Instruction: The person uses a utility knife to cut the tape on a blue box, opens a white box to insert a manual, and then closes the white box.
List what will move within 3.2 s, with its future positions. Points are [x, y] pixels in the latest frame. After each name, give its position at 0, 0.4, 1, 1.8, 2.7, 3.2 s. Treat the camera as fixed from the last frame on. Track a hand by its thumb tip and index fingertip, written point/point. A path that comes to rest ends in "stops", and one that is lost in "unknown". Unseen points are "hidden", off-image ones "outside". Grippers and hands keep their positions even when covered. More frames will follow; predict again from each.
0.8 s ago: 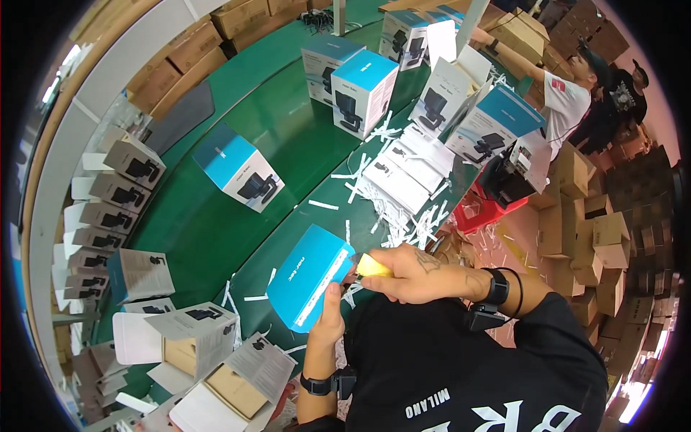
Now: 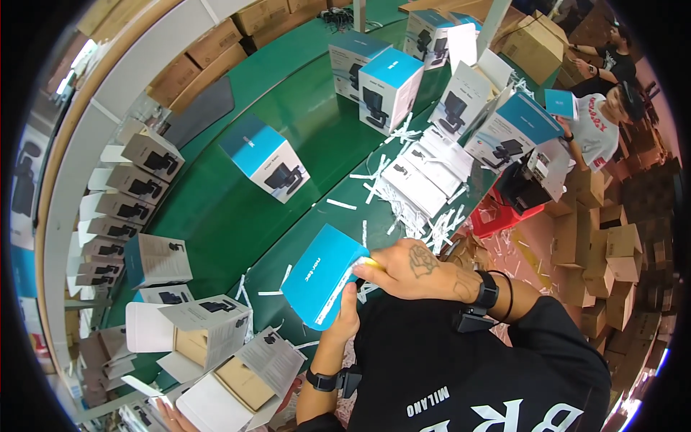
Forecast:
blue product box: [324, 276] [328, 279] [338, 278] [340, 278] [343, 257] [332, 253]
yellow utility knife: [369, 264] [442, 250] [390, 263] [406, 284] [391, 274] [408, 229]
left hand: [349, 284]/[350, 269] [354, 295]/[344, 272] [375, 354]/[366, 326] [345, 320]/[315, 298] [362, 284]/[323, 243] [340, 297]/[316, 251]
right hand: [364, 278]/[383, 276] [435, 271]/[444, 254] [384, 286]/[370, 261] [397, 282]/[384, 277] [385, 279]/[377, 273] [390, 247]/[382, 233]

